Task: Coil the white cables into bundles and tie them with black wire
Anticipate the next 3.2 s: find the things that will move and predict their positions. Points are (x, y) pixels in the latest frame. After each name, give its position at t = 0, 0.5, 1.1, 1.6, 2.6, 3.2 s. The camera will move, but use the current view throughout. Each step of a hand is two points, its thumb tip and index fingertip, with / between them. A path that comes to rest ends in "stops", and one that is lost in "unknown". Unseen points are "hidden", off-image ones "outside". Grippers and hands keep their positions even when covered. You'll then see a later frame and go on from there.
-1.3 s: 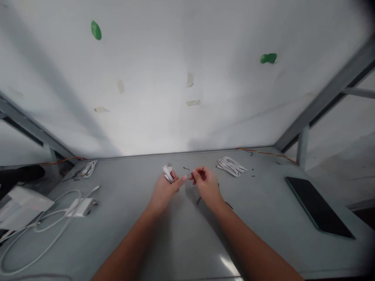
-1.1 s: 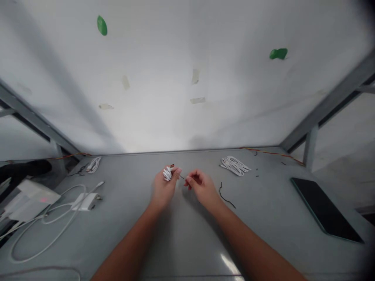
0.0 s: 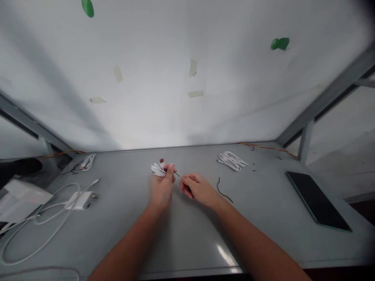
white USB cable: (159, 169) (165, 170) (172, 170) (169, 170) (171, 168) (177, 169)
short black wire tie: (178, 176) (180, 176) (186, 172) (185, 173) (223, 172) (240, 188)
right hand: (181, 182)/(183, 192) (181, 173)/(181, 180) (182, 173)/(184, 173) (187, 174)/(182, 179) (220, 174)/(219, 180) (179, 169)/(178, 169)

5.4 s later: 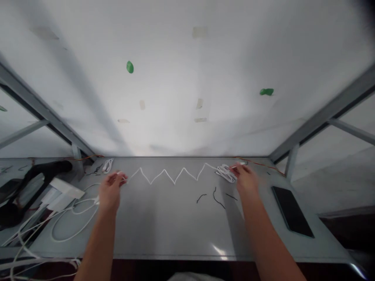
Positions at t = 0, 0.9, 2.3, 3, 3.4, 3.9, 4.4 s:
white USB cable: (175, 178) (180, 185) (179, 201) (196, 196) (195, 192) (200, 193) (199, 195)
short black wire tie: (231, 197) (231, 197) (231, 197) (231, 197) (230, 197) (216, 200) (198, 203)
left hand: (124, 172)/(121, 173) (162, 181)/(160, 180) (176, 190)/(179, 191) (190, 192)/(193, 200) (189, 189)/(193, 196) (194, 192)/(198, 195) (193, 194)/(195, 200)
right hand: (234, 161)/(237, 166) (197, 176)/(197, 175) unknown

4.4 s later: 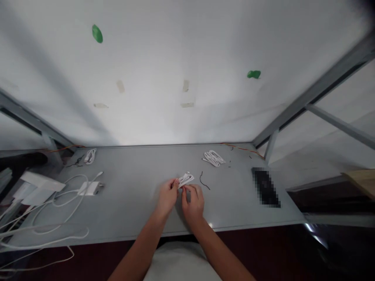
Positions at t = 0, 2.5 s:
white USB cable: (186, 180) (177, 180)
short black wire tie: (184, 187) (172, 189)
left hand: (180, 179)/(183, 185) (169, 191)/(171, 187)
right hand: (186, 189)/(181, 188) (172, 189)/(176, 191)

